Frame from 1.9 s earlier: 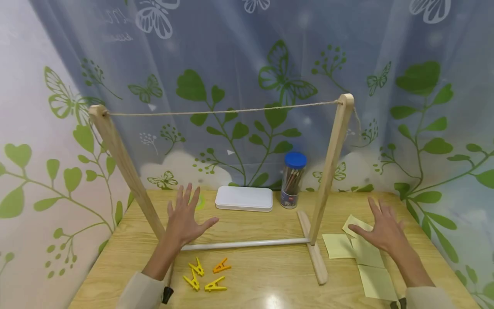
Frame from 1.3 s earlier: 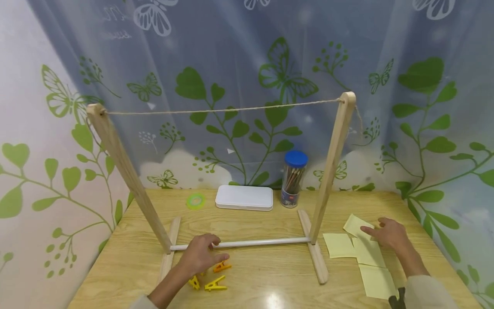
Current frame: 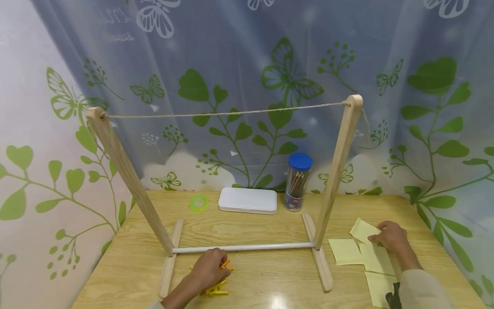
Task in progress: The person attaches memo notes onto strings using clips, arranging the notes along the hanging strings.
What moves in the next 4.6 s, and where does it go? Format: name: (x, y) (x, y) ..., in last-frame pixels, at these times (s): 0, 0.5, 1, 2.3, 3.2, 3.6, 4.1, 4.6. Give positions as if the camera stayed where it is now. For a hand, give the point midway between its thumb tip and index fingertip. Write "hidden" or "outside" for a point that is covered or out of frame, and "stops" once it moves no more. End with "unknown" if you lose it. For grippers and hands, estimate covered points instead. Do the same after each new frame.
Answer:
orange clothespin: (226, 266) (225, 265) (226, 261) (233, 212) (258, 155) (275, 127) (289, 100) (295, 103)
yellow memo note: (364, 231) (361, 230) (363, 229) (377, 225) (320, 188) (304, 173) (298, 153) (299, 143)
left hand: (228, 263) (229, 263) (230, 257) (237, 208) (261, 157) (277, 127) (290, 99) (296, 100)
right hand: (368, 228) (365, 229) (364, 228) (372, 233) (324, 200) (308, 185) (303, 166) (303, 155)

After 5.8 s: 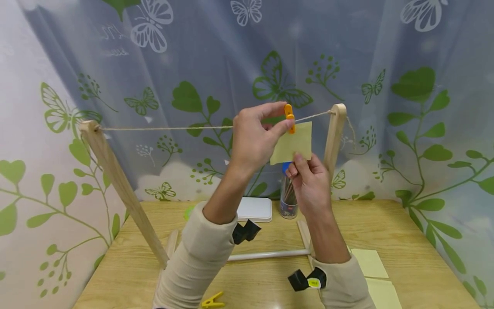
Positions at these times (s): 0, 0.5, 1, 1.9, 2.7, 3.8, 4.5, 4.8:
yellow clothespin: (212, 301) (212, 301) (212, 301) (212, 301) (216, 295) (217, 290) (219, 270) (214, 253)
yellow memo note: (339, 258) (339, 258) (339, 258) (339, 258) (337, 257) (341, 255) (346, 236) (357, 226)
left hand: (289, 114) (285, 114) (271, 116) (230, 232) (225, 292) (223, 286) (225, 263) (220, 244)
right hand: (294, 154) (293, 156) (291, 160) (323, 226) (342, 248) (345, 250) (347, 238) (357, 231)

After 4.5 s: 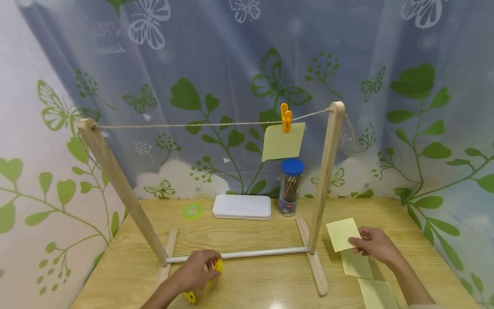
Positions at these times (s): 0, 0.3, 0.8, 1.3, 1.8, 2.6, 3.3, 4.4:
yellow clothespin: (218, 267) (212, 251) (206, 215) (218, 175) (223, 130) (232, 114) (237, 123) (243, 127)
yellow memo note: (343, 234) (354, 225) (357, 223) (302, 202) (257, 184) (239, 160) (239, 152) (242, 151)
left hand: (224, 261) (219, 242) (211, 213) (219, 175) (224, 128) (230, 109) (236, 117) (239, 118)
right hand: (345, 235) (355, 229) (359, 226) (308, 208) (266, 193) (244, 171) (244, 163) (246, 164)

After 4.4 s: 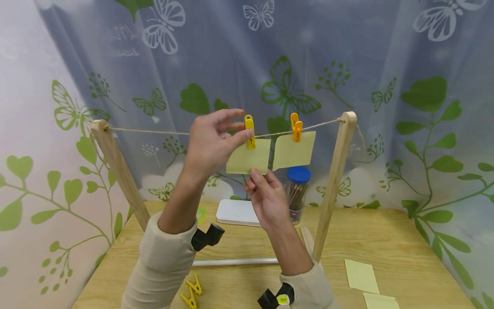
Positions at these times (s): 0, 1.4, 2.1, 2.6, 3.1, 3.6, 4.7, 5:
yellow clothespin: (194, 285) (194, 285) (194, 285) (198, 286) (197, 283) (198, 280) (202, 262) (204, 247)
yellow memo note: (361, 276) (361, 276) (361, 276) (363, 276) (362, 275) (361, 273) (349, 262) (333, 256)
left hand: (249, 124) (225, 216) (206, 263) (201, 276) (196, 275) (196, 275) (203, 250) (206, 241)
right hand: (253, 170) (298, 244) (337, 254) (348, 260) (347, 261) (346, 261) (350, 251) (338, 249)

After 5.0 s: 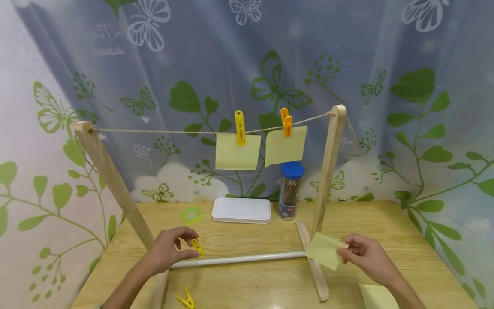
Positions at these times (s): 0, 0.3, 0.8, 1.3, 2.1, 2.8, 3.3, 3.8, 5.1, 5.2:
yellow clothespin: (197, 247) (200, 231) (195, 200) (197, 171) (188, 128) (186, 126) (189, 134) stops
yellow memo note: (326, 251) (301, 246) (266, 220) (226, 200) (193, 179) (191, 164) (192, 160) (194, 157) (190, 155) (190, 155)
left hand: (201, 241) (202, 223) (198, 196) (196, 168) (187, 121) (186, 116) (190, 125) (192, 125) (176, 127) (174, 138)
right hand: (333, 243) (311, 240) (274, 223) (236, 207) (206, 189) (204, 177) (204, 173) (206, 172) (218, 193) (224, 203)

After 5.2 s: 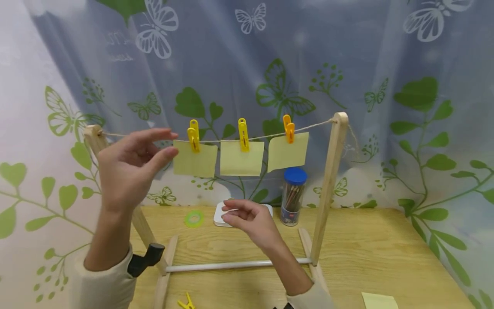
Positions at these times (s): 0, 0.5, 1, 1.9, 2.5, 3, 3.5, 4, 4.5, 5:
yellow clothespin: (187, 302) (187, 302) (187, 302) (189, 303) (193, 297) (193, 288) (189, 275) (179, 253) (176, 227) (160, 191)
yellow memo note: (380, 301) (380, 301) (380, 301) (377, 305) (377, 303) (373, 297) (342, 284) (304, 267) (264, 243) (225, 222)
left hand: (179, 143) (200, 223) (200, 268) (197, 297) (195, 292) (197, 278) (194, 265) (188, 240) (184, 221) (164, 187)
right hand: (226, 207) (278, 246) (336, 268) (372, 290) stops

